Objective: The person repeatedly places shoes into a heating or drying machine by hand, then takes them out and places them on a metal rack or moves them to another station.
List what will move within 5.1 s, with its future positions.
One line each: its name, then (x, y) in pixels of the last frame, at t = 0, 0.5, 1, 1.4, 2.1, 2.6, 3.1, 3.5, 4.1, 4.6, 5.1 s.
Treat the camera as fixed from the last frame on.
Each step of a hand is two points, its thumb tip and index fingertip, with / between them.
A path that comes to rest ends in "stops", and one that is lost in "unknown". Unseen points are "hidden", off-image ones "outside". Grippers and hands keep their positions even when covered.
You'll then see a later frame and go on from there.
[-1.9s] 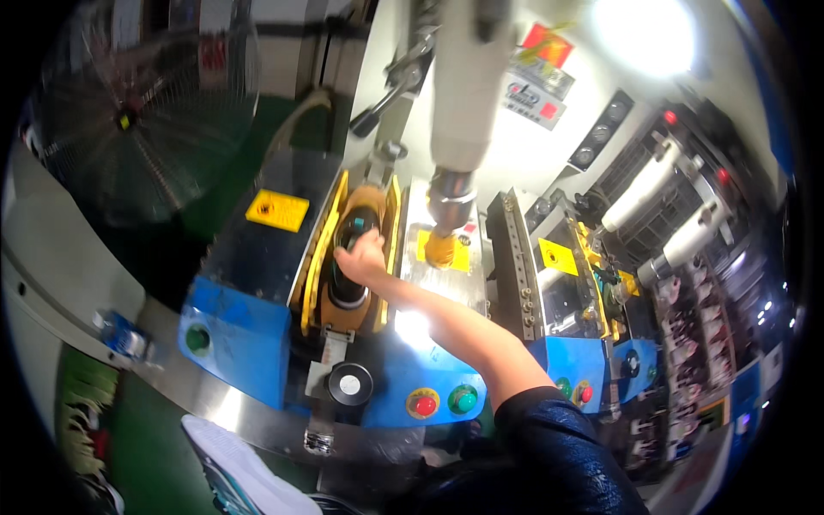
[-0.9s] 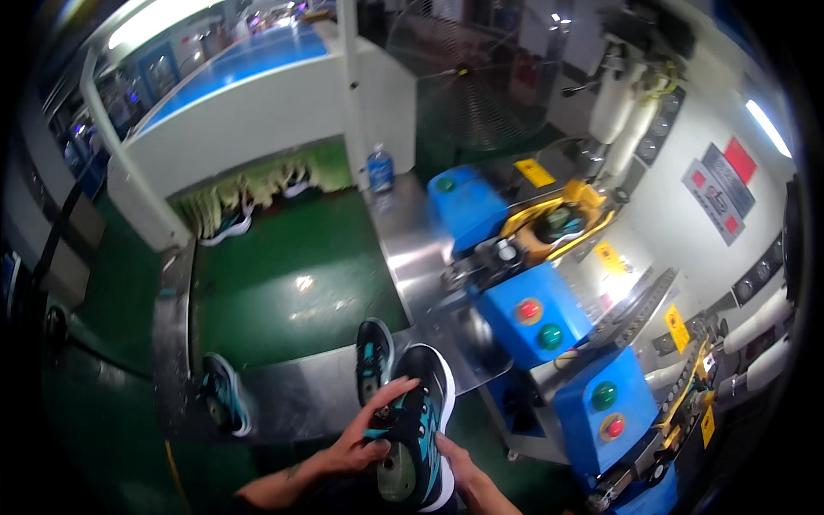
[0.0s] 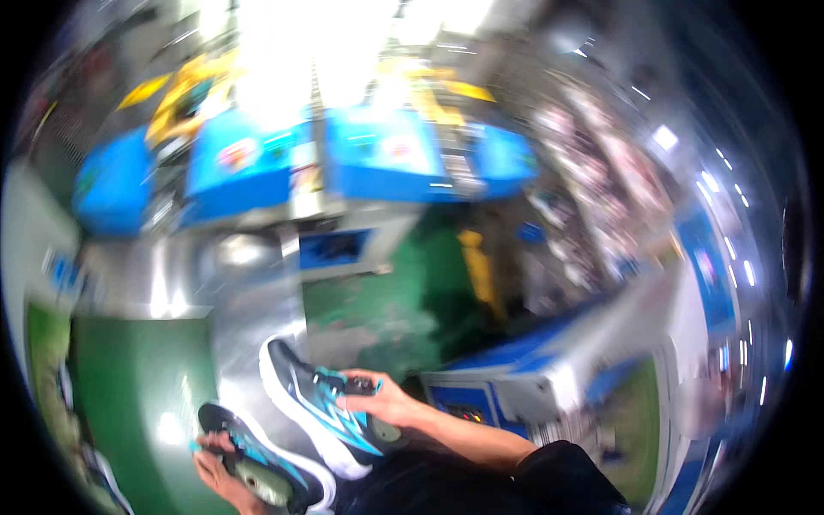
black and teal sneaker: (264, 463) (638, 467) (633, 442) (666, 407) (666, 407) (666, 407) (666, 407) (666, 407) (666, 407) hidden hidden
black and teal sneaker: (322, 407) (584, 491) (614, 494) hidden hidden (643, 463) (643, 463) (643, 463) (643, 463) hidden hidden
pair of black and pink sneakers: hidden (693, 399) (693, 399) (709, 404) (714, 400) (717, 389) (677, 345) (558, 300) (438, 188) (536, 202) (511, 247)
left hand: (203, 452)/(215, 439) (584, 446)/(576, 445) (599, 439)/(601, 424) (567, 454)/(571, 452) (535, 397)/(536, 397) (556, 404)/(554, 401) (685, 338)/(683, 352) (591, 308)/(604, 321) (461, 156)/(461, 153) (530, 149)/(525, 143) (536, 189)/(528, 172)
right hand: (340, 403)/(335, 381) (592, 497)/(595, 486) (626, 495)/(639, 493) (737, 394)/(726, 404) (737, 379)/(729, 385) (739, 375)/(732, 380) (731, 350)/(715, 373) (603, 379)/(635, 337) (518, 213)/(487, 212) (585, 234)/(573, 214) (550, 253)/(536, 255)

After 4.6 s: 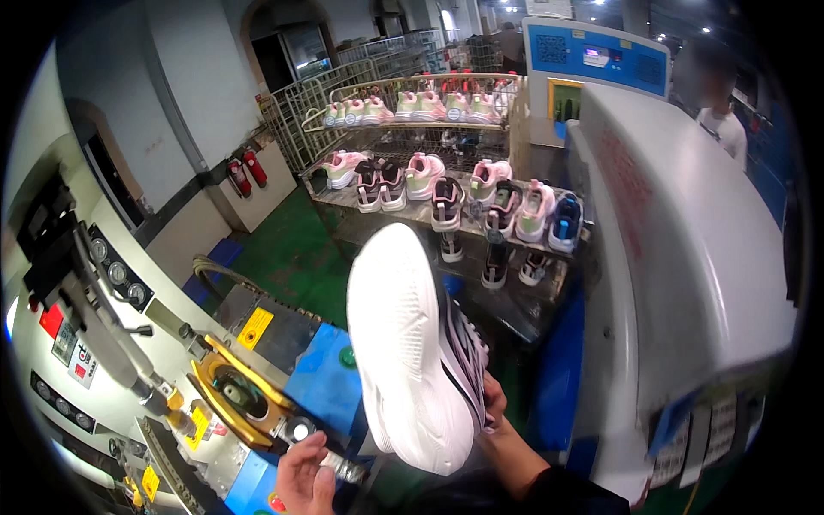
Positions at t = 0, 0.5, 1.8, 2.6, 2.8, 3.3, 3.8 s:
pair of black and pink sneakers: (415, 350) (449, 365) (459, 349) hidden hidden hidden hidden
left hand: (322, 466)/(317, 444) (415, 275)/(394, 266) (404, 248)/(400, 244) (437, 277)/(436, 278) (440, 265)/(444, 265) (444, 384)/(456, 386) (419, 496)/(420, 492)
right hand: (479, 392)/(447, 378) (480, 360)/(471, 370) (482, 341)/(484, 353) (449, 260)/(455, 257) (451, 279)/(454, 266) (443, 364)/(443, 365) (422, 493)/(420, 484)

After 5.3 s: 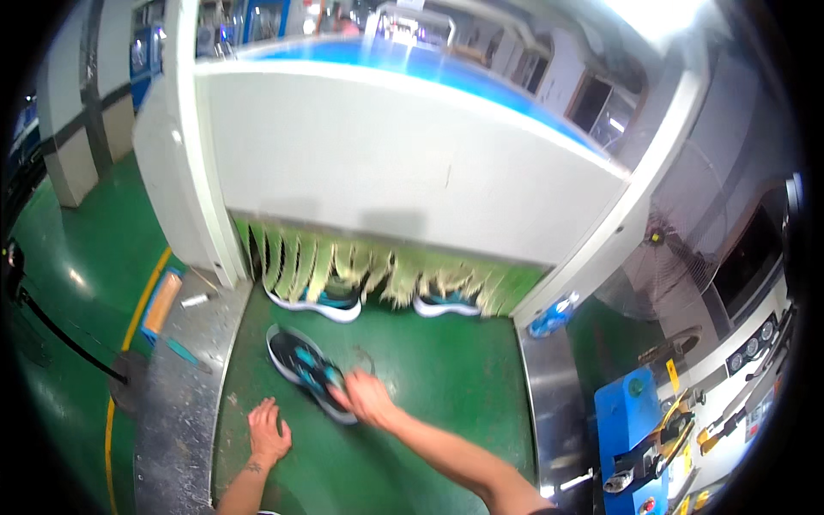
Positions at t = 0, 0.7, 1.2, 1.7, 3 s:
left hand: (283, 426)/(275, 408) outside/(546, 512) unknown
right hand: (331, 389)/(350, 389) outside unknown

